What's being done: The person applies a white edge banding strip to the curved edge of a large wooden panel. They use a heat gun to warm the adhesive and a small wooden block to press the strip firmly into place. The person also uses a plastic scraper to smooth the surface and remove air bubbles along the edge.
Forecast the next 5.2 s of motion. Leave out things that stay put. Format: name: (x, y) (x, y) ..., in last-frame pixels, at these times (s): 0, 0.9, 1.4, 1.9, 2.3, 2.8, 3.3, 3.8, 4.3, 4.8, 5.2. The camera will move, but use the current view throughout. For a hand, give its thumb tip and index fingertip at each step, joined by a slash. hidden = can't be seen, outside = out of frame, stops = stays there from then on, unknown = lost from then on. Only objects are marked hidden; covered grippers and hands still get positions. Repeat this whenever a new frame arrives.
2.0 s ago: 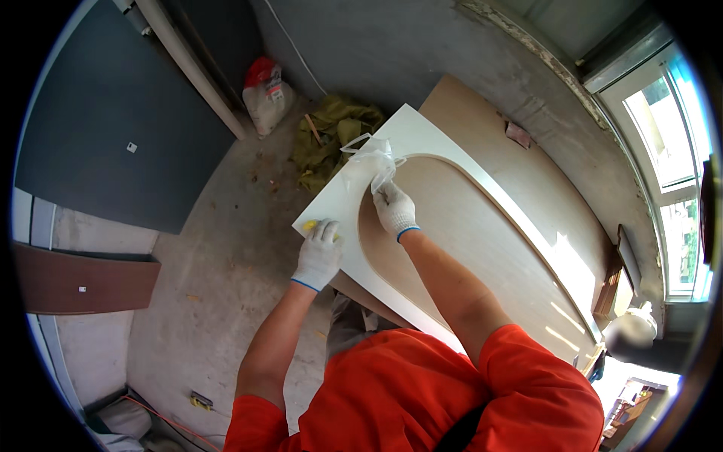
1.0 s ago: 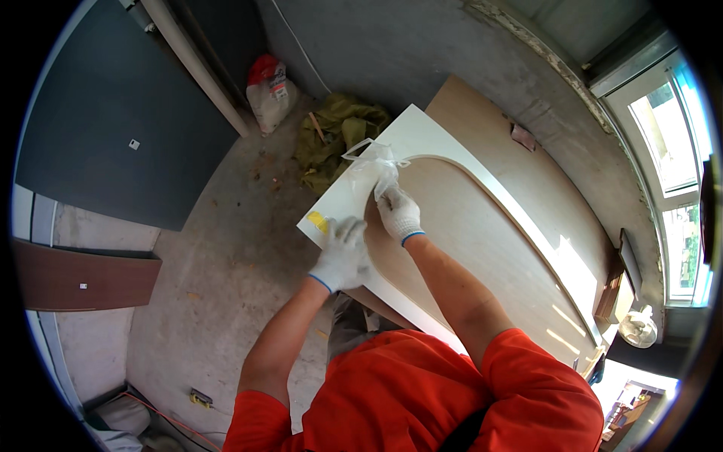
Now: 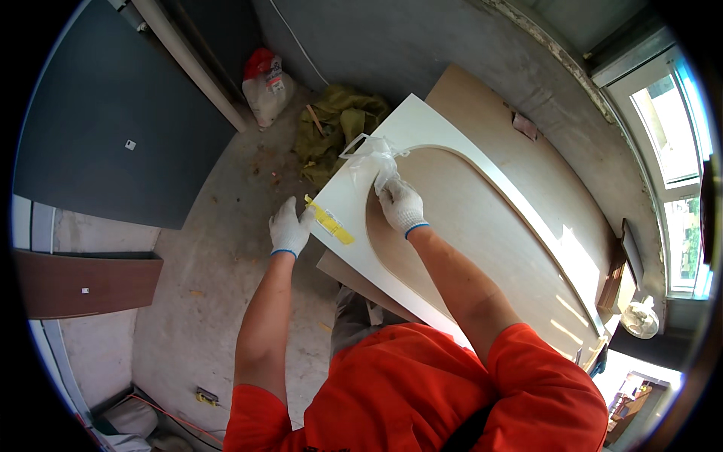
clear plastic protective film: (377, 157) (376, 160) (392, 145) (389, 149) (377, 165) (427, 111) (375, 164) (401, 116) (458, 81) (611, 107) (474, 110)
left hand: (311, 210)/(293, 196) (338, 231)/(320, 207) (342, 234)/(311, 201) (350, 173)/(353, 169) (353, 175)/(352, 174) (355, 212)/(358, 200) (344, 183)/(347, 172) (357, 206)/(363, 189) (366, 202)/(370, 185) (389, 180)/(401, 156) (394, 169)/(400, 143)
right hand: (385, 192)/(384, 191) (386, 193)/(385, 191) (400, 169)/(398, 169) (384, 180)/(389, 179) (351, 190)/(359, 187) (388, 124)/(389, 131) (368, 184)/(374, 188) (408, 123)/(412, 126) (472, 80)/(472, 84) (626, 117)/(625, 115) (426, 126)/(460, 115)

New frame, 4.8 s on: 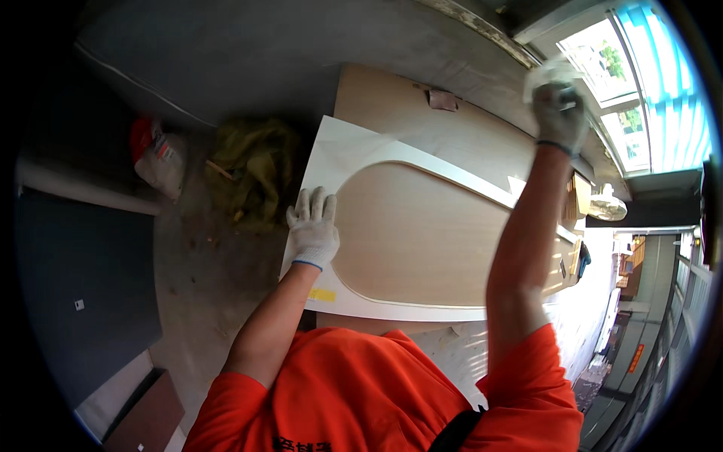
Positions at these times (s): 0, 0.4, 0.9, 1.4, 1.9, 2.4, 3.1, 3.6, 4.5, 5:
clear plastic protective film: (548, 79) (387, 115) (361, 122) (498, 118) (652, 254) (526, 194) (607, 223) (631, 258) (663, 334) (574, 326)
left hand: (330, 226)/(330, 197) (330, 213)/(323, 184) (338, 192)/(329, 165) (334, 191)/(325, 166) (323, 186)/(317, 161) (446, 214)/(450, 186) (459, 196)/(462, 178) (492, 214)/(493, 194) (536, 237)/(539, 218) (574, 333)/(572, 328)
right hand: (567, 89)/(565, 86) (344, 159)/(373, 126) (356, 135)/(360, 138) (519, 120)/(519, 125) (662, 274)/(658, 283) (498, 213)/(514, 202) (627, 237)/(626, 243) (643, 277)/(641, 278) (665, 345)/(667, 338) (577, 331)/(575, 331)

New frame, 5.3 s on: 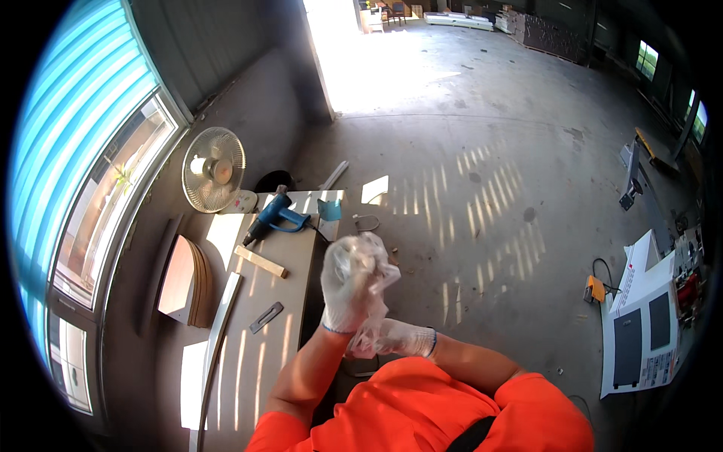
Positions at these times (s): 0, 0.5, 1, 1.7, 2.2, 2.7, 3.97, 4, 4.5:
clear plastic protective film: (368, 277) (454, 215) (430, 188) (341, 134) hidden hidden hidden hidden hidden
left hand: (369, 264)/(359, 241) (459, 217)/(450, 197) (436, 182)/(428, 170) (334, 133)/(343, 132) (320, 106)/(307, 103) (305, 139)/(294, 144) (375, 245)/(380, 245) (375, 251)/(380, 250) (348, 335)/(352, 334)
right hand: (372, 347)/(349, 344) (456, 227)/(449, 226) (437, 179)/(432, 180) (343, 132)/(334, 125) (307, 94)/(299, 104) (292, 115)/(279, 140) (297, 172)/(290, 171) (304, 180)/(297, 181) (287, 231)/(294, 219)

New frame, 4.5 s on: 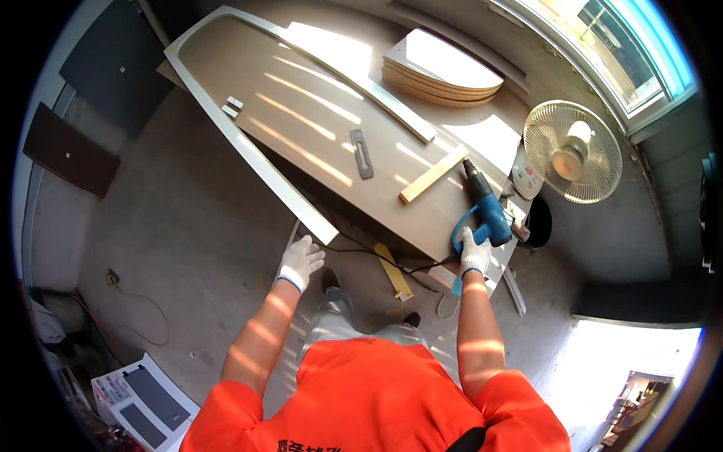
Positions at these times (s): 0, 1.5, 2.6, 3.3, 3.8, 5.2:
blue heat gun: (487, 210) (317, 114) (387, 172) (282, 100) (348, 155) (338, 152)
white arch-shaped panel: (226, 124) (251, 156) (251, 158) (236, 149) (251, 168) (252, 169)
left hand: (307, 236)/(312, 240) (295, 213)/(320, 208) (292, 217)/(319, 212) (270, 208)/(300, 208) stops
right hand: (464, 230)/(477, 244) (344, 125)/(359, 119) (419, 182)/(428, 170) (309, 110)/(322, 103) (381, 165)/(391, 154) (371, 160)/(382, 148)

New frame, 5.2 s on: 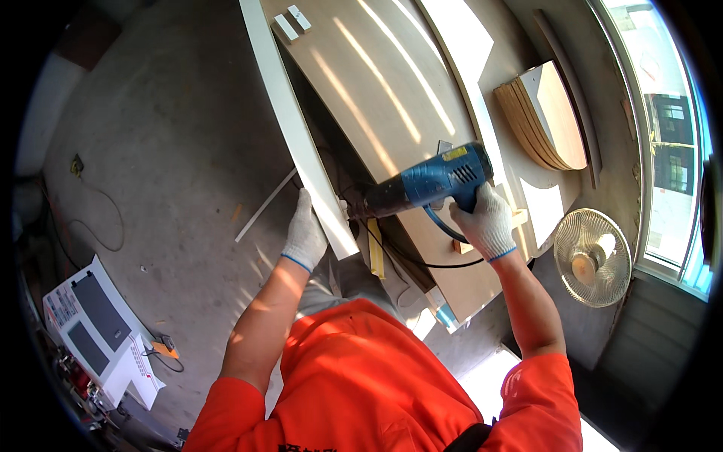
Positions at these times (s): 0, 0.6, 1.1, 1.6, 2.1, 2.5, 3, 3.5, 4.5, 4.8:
blue heat gun: (432, 182) (411, 121) (388, 55) (439, 204) (411, 122) (384, 48) (467, 185) (446, 176) (398, 73) (428, 74)
slotted metal scraper blade: (444, 147) (444, 147) (444, 147) (444, 147) (444, 147) (444, 147) (443, 155) (428, 237) (287, 193) (284, 191)
white arch-shaped panel: (290, 124) (292, 124) (293, 120) (288, 117) (289, 115) (289, 118) (286, 108) stops
left hand: (300, 187)/(333, 195) (302, 188)/(334, 195) (305, 191)/(335, 195) (299, 191)/(329, 193) (302, 192)/(332, 195) (302, 198)/(321, 196) (438, 201)/(434, 190) (411, 260)/(398, 262) (320, 221)/(325, 222) (319, 225)/(321, 218)
right hand: (456, 203)/(472, 194) (430, 147)/(447, 136) (410, 82)/(426, 80) (457, 227)/(468, 215) (430, 150)/(449, 149) (397, 77)/(422, 76) (475, 217)/(489, 212) (464, 207)/(479, 197) (405, 92)/(422, 98) (427, 103)/(430, 112)

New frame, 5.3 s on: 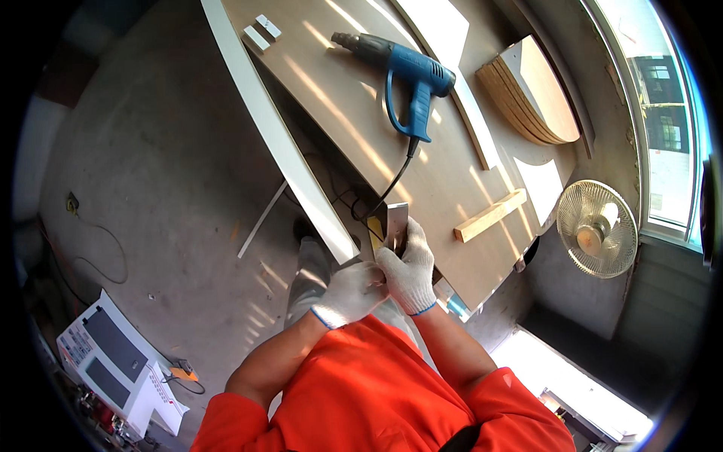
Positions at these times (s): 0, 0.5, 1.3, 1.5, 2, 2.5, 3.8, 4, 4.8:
slotted metal scraper blade: (395, 228) (370, 266) (368, 265) (367, 262) (367, 262) (367, 260) (359, 246) (358, 243) (339, 230)
white arch-shaped panel: (271, 130) (288, 154) (288, 158) (289, 157) (289, 152) (291, 154) (289, 153) (285, 151) (284, 149)
left hand: (382, 287)/(385, 277) (297, 217)/(344, 220) (299, 218)/(343, 222) (302, 219)/(344, 224) (304, 220)/(349, 225) (305, 220)/(349, 225) (302, 223)/(342, 223) (304, 223)/(344, 221) (307, 224)/(338, 211)
right hand: (384, 250)/(397, 219) (354, 278)/(373, 250) (353, 274)/(371, 250) (352, 272)/(370, 246) (354, 279)/(372, 251) (356, 276)/(372, 250) (353, 263)/(363, 233) (355, 254)/(355, 225) (347, 238)/(349, 224)

